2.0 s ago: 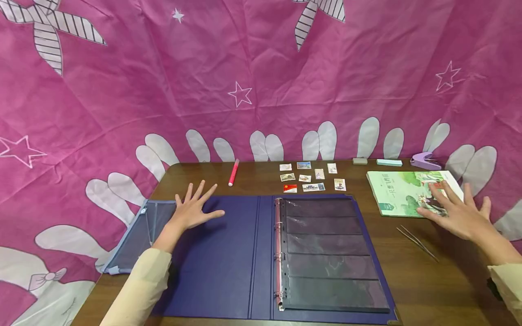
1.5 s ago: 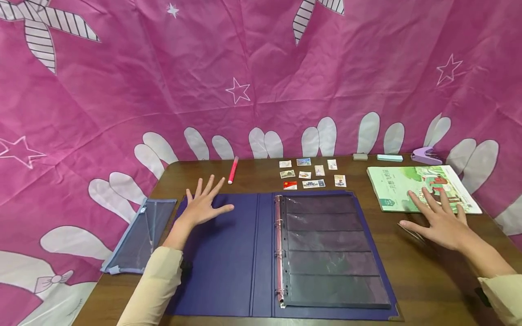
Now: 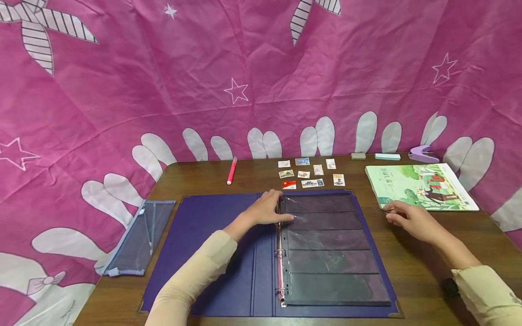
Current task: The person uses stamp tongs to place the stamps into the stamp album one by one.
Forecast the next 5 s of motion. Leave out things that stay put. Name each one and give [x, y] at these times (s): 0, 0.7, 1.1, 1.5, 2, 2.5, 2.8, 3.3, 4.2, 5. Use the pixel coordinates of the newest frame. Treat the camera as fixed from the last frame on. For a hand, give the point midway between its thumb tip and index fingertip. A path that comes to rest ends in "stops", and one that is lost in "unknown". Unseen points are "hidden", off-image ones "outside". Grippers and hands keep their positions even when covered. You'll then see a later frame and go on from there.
metal stamp tongs: [389, 212] [327, 168] [302, 159] [295, 161] [293, 164] [292, 163] [294, 155] [307, 154] [309, 169] [307, 176]
pale white stamp: [284, 164] [284, 164] [284, 164] [284, 164] [284, 164] [283, 163] [283, 156] [293, 155] [296, 170] [294, 177]
right hand: [383, 214] [327, 170] [301, 162] [294, 161] [292, 164] [293, 162] [294, 155] [308, 154] [310, 169] [308, 176]

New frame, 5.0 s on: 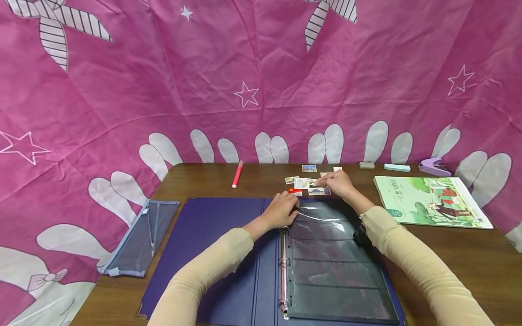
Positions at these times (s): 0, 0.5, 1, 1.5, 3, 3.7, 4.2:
metal stamp tongs: [316, 183] [317, 190] [319, 198] [322, 199] [313, 207] [311, 174] [306, 178]
pale white stamp: [302, 183] [303, 191] [306, 200] [308, 204] [302, 214] stops
right hand: [316, 182] [317, 191] [319, 200] [322, 200] [313, 206] [309, 176] [304, 178]

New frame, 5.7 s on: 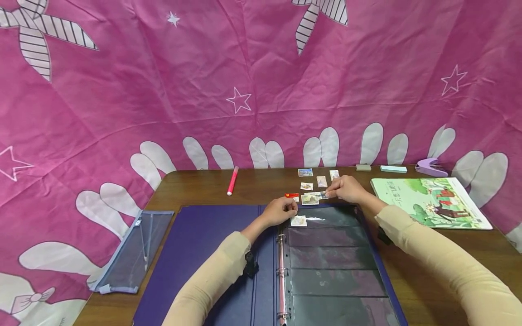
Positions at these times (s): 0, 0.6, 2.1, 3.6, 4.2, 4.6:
metal stamp tongs: [324, 194] [331, 203] [330, 211] [309, 191] [302, 195] [303, 195]
olive-green picture stamp: [310, 198] [318, 208] [320, 219] stops
right hand: [325, 194] [333, 203] [331, 211] [307, 195] [302, 195] [302, 194]

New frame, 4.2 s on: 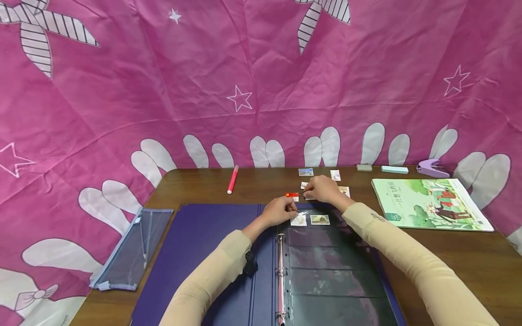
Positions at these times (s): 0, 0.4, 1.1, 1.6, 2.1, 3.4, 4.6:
metal stamp tongs: [303, 195] [303, 194] [308, 190] [348, 190] [351, 195] [353, 209] [346, 189]
red flag stamp: [292, 197] [292, 196] [297, 193] [336, 195] [339, 199] [346, 217] [345, 221]
right hand: [302, 195] [302, 194] [308, 188] [348, 189] [351, 192] [355, 207] [345, 191]

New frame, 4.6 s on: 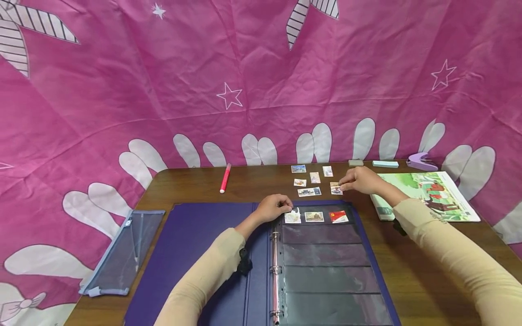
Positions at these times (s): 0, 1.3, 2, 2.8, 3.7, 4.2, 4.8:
metal stamp tongs: [338, 186] [311, 166] [310, 166] [309, 167] [311, 160] [318, 198] [314, 217]
blue picture stamp: [299, 168] [299, 168] [299, 168] [298, 170] [297, 163] [303, 204] [303, 223]
left hand: [290, 209] [288, 210] [288, 211] [288, 211] [290, 210] [296, 234] [295, 229]
right hand: [337, 188] [311, 166] [310, 167] [309, 167] [312, 160] [318, 199] [315, 218]

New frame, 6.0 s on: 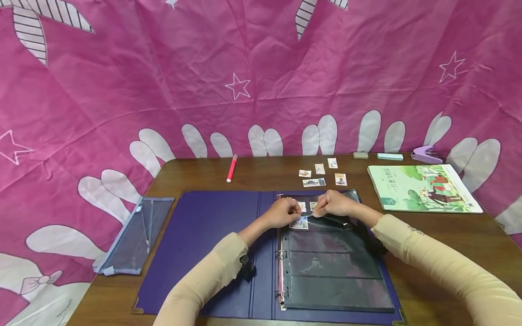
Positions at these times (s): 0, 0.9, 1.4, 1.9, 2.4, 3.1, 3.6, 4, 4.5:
metal stamp tongs: [312, 215] [319, 173] [315, 174] [315, 174] [322, 169] [329, 211] [331, 218] [331, 219] [333, 203]
white stamp with brown motif: [305, 173] [305, 173] [305, 173] [305, 175] [308, 170] [318, 216] [321, 223] stops
right hand: [312, 215] [318, 172] [317, 173] [315, 173] [323, 170] [331, 212] [332, 217] [333, 217] [333, 203]

